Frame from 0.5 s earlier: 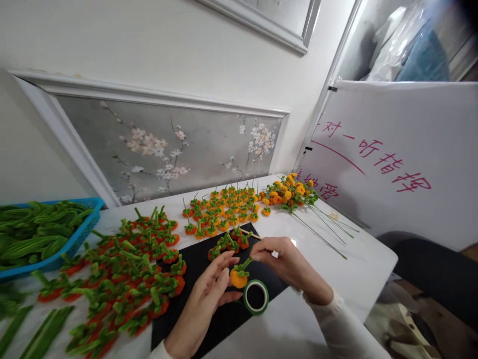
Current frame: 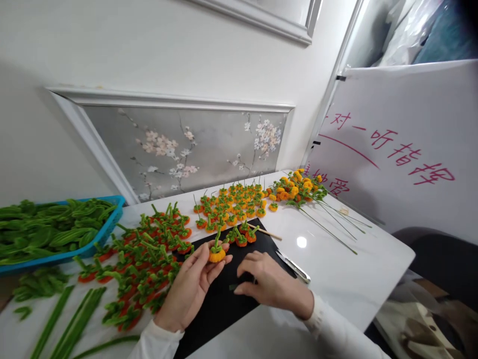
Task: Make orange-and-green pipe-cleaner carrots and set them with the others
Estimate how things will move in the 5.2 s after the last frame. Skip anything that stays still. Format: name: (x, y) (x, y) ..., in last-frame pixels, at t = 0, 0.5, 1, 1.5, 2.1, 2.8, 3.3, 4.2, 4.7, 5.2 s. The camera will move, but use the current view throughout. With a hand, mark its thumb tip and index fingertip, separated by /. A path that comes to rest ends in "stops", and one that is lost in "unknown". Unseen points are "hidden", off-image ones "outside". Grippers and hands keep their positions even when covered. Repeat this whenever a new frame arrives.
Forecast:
yellow-orange pipe-cleaner piece with green stem: (217, 253) (219, 260) (220, 260) (226, 263) (232, 266) (232, 271) (226, 266) (269, 209) (267, 211) (270, 206)
green floral tape roll: (257, 283) (254, 280) (255, 266) hidden hidden hidden hidden (246, 266) stops
left hand: (211, 246)/(217, 242) (221, 256)/(224, 250) (221, 253)/(222, 252) (227, 259)/(228, 255) (232, 261)/(235, 257) (232, 264)/(237, 258) (227, 259)/(229, 252) (233, 264)/(233, 250) (230, 270)/(234, 263) (229, 269)/(233, 262)
right hand: (237, 290)/(240, 280) (242, 260)/(239, 270) (238, 251)/(242, 254) (237, 254)/(237, 259) (237, 256)/(239, 261) (235, 260)/(240, 265) (235, 265)/(231, 256) (278, 205)/(275, 208) (268, 203)/(267, 205) (279, 202)/(276, 192)

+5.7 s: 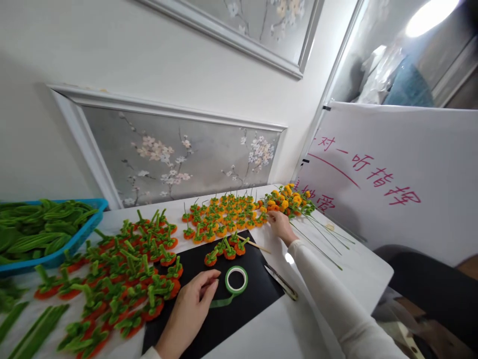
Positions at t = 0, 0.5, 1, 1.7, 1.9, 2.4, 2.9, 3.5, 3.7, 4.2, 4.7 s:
yellow-orange pipe-cleaner piece with green stem: hidden hidden hidden (234, 260) (224, 296) (223, 294) (228, 297) (215, 305) (214, 311) (216, 300) hidden
left hand: (218, 282)/(222, 274) (218, 282)/(222, 276) (217, 283)/(221, 278) (213, 264)/(221, 253) (225, 272)/(233, 268) (231, 271)/(233, 280) (232, 277)/(235, 278) (229, 279)/(231, 282) (228, 278)/(229, 286) (223, 274)/(222, 279) (224, 283)/(227, 297)
right hand: (270, 217)/(266, 216) (245, 208)/(246, 204) (244, 214)/(244, 211) (233, 244)/(232, 245) (225, 277)/(224, 279) (229, 255)/(227, 263) (233, 257)/(228, 264) (233, 266)/(228, 274) (231, 271)/(228, 277) (229, 270)/(227, 277) (226, 279)/(234, 289)

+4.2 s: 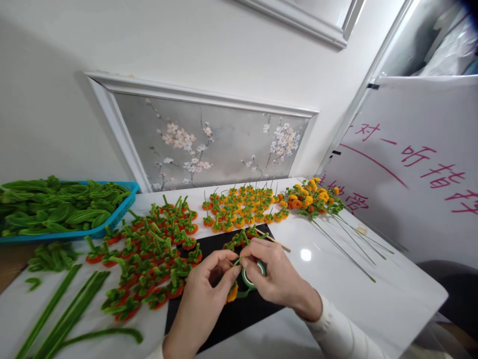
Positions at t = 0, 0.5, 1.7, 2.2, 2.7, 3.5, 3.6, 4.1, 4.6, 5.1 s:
yellow-orange pipe-cleaner piece with green stem: (232, 291) hidden (230, 297) (234, 299) (230, 301) (248, 256) (283, 206) (282, 209) stops
left hand: (240, 266)/(239, 270) (241, 274)/(243, 288) (245, 276)/(251, 294) (245, 276)/(253, 280) (244, 276)/(247, 285) (239, 267)/(241, 256) (239, 265)/(242, 255) (240, 265)/(244, 263) (242, 265)/(247, 263) (244, 269)/(250, 267)
right hand: (246, 262)/(244, 269) (243, 271)/(251, 281) (245, 263)/(249, 273) (247, 267)/(249, 277) (248, 255)/(253, 272) (270, 234)/(268, 240) (299, 196)/(294, 202) (280, 192)/(281, 197) (293, 181)/(290, 184) (290, 190)/(292, 185)

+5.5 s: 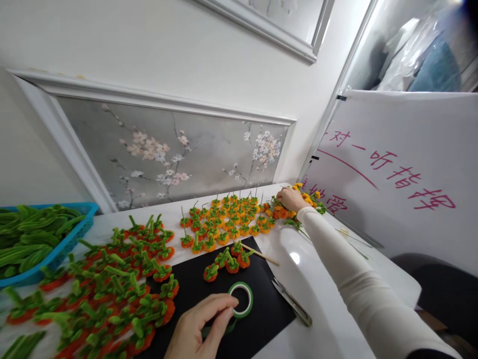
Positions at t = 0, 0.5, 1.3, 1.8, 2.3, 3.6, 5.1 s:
red-orange pipe-cleaner piece with green stem: (211, 273) (211, 273) (211, 273) (211, 273) (211, 273) (219, 282) (221, 325)
left hand: (232, 309)/(239, 303) (232, 309)/(239, 306) (236, 311)/(243, 312) (221, 301)/(230, 299) (204, 350)/(211, 331) (223, 290)/(227, 285) (223, 351)/(228, 338)
right hand: (277, 199)/(277, 194) (282, 201)/(276, 198) (269, 209)/(269, 202) (281, 212)/(274, 209) (248, 324)/(238, 320) (234, 304)/(234, 309) (227, 334)/(229, 340)

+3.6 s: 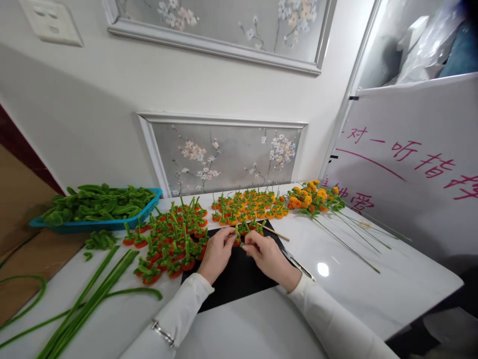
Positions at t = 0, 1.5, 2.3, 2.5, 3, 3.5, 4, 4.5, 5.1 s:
green floral tape roll: hidden hidden (252, 264) (252, 264) (252, 264) (252, 264) (249, 268) (246, 273) (244, 275)
red-orange pipe-cleaner piece with green stem: (237, 239) (236, 264) (235, 266) (235, 262) (234, 263) (233, 262) (236, 270) (233, 259) (230, 273)
left hand: (238, 236)/(241, 236) (235, 264)/(239, 262) (234, 263)/(236, 263) (238, 268)/(237, 252) (231, 256)/(234, 256) (235, 268)/(240, 258) (233, 271)/(236, 271) (236, 260)/(231, 255) (231, 255)/(231, 272)
right hand: (245, 247)/(245, 249) (239, 261)/(240, 264) (239, 264)/(238, 269) (240, 262)/(240, 268) (239, 260)/(238, 266) (239, 260)/(238, 265) (236, 264)/(238, 268) (236, 261)/(239, 263) (237, 267)/(232, 275)

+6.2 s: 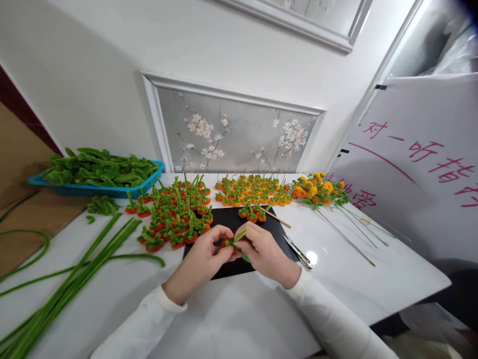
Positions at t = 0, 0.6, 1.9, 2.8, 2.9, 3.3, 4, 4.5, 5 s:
green floral tape roll: (246, 257) (245, 256) hidden (251, 255) (253, 256) (259, 267) (260, 267) (253, 264) (251, 266)
red-orange pipe-cleaner piece with green stem: (229, 242) (232, 250) (229, 258) (231, 240) (233, 244) (233, 249) (227, 253) (226, 258) (226, 264)
left hand: (241, 247)/(236, 241) (240, 245)/(235, 246) (236, 246)/(237, 257) (242, 246)/(241, 243) (240, 243)/(239, 242) (238, 241)/(238, 239) (237, 249)/(229, 257) (233, 251)/(230, 263) (237, 257)/(228, 267)
right hand: (239, 241)/(236, 245) (240, 241)/(235, 247) (237, 251)/(234, 251) (239, 243)/(239, 248) (240, 242)/(238, 246) (237, 245)/(235, 249) (238, 245)/(236, 251) (237, 247)/(236, 253) (238, 250)/(237, 255)

